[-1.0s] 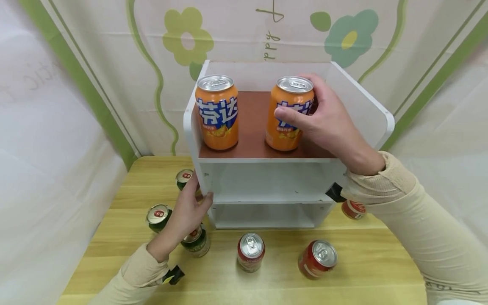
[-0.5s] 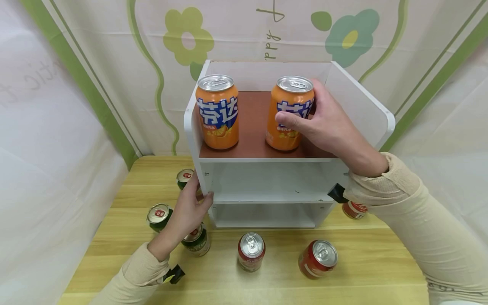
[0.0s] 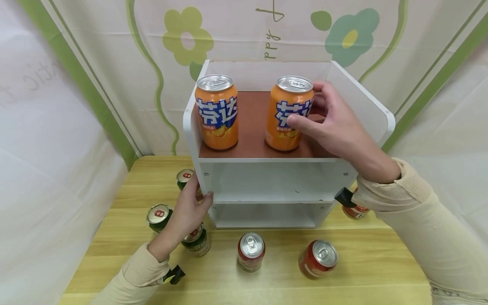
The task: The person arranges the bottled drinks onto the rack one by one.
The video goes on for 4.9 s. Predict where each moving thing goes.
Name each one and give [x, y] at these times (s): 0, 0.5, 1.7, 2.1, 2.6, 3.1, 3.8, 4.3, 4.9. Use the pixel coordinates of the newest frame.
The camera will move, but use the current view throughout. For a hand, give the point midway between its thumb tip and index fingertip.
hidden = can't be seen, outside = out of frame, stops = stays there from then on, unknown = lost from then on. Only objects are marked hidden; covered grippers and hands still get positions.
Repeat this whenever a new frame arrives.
red Coca-Cola can: [355, 211] [355, 211] [355, 211] [355, 211] [355, 211] [355, 211] [355, 211] [351, 201] [350, 200]
right hand: [295, 99] [319, 105] [408, 154] [420, 165] [411, 170] [395, 176] [373, 187] [366, 193] [364, 192]

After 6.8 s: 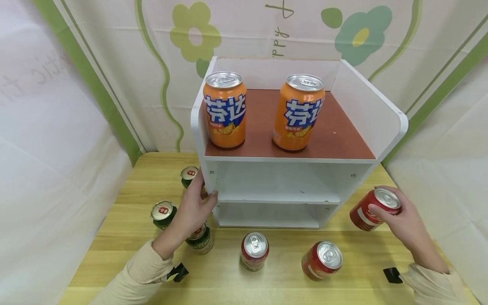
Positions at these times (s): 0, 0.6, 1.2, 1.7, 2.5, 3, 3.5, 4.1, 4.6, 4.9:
red Coca-Cola can: [374, 209] [376, 213] [378, 217] [373, 222] [350, 217] [336, 209] [317, 197] [300, 188] [281, 185] [269, 183]
right hand: [376, 199] [375, 203] [377, 207] [371, 212] [346, 209] [330, 199] [313, 187] [297, 178] [278, 171] [265, 168]

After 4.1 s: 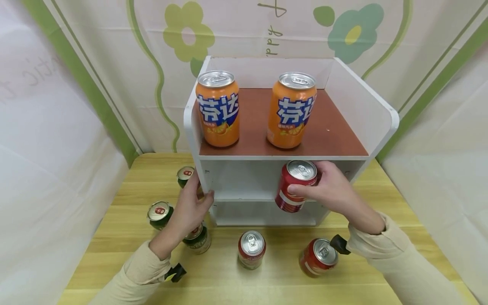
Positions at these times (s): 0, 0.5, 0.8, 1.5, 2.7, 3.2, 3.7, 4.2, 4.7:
red Coca-Cola can: [295, 186] [276, 183] [264, 181] [238, 179] [224, 176] stops
right hand: [292, 176] [273, 169] [260, 167] [228, 156] [211, 151] [209, 152] [208, 153] [207, 154] [207, 158]

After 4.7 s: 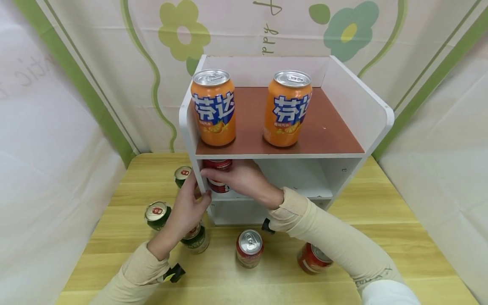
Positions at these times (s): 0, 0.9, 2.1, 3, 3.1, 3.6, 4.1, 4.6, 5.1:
right hand: [204, 157] [222, 159] [292, 198] [321, 231] [323, 234] [316, 249] [314, 256] stops

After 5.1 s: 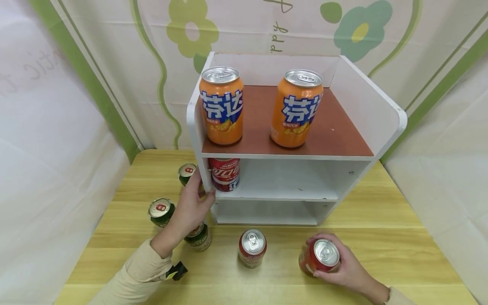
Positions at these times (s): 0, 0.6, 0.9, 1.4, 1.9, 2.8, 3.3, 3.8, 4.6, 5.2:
red Coca-Cola can: [319, 258] [318, 258] [317, 256] [319, 249] [322, 236] [316, 207] [307, 191] [294, 181] [274, 176] [270, 175]
right hand: [315, 258] [313, 259] [312, 257] [314, 248] [317, 235] [310, 201] [301, 185] [288, 173] [269, 157] [264, 157]

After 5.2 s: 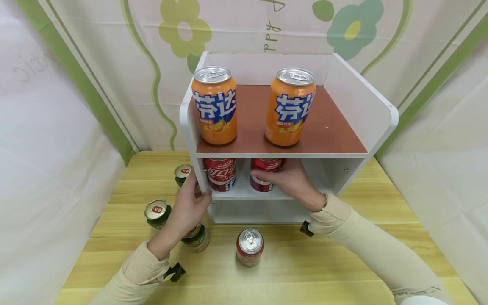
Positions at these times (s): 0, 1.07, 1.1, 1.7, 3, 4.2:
right hand: [259, 156] [264, 156] [265, 157] [265, 157] [282, 170] [295, 204]

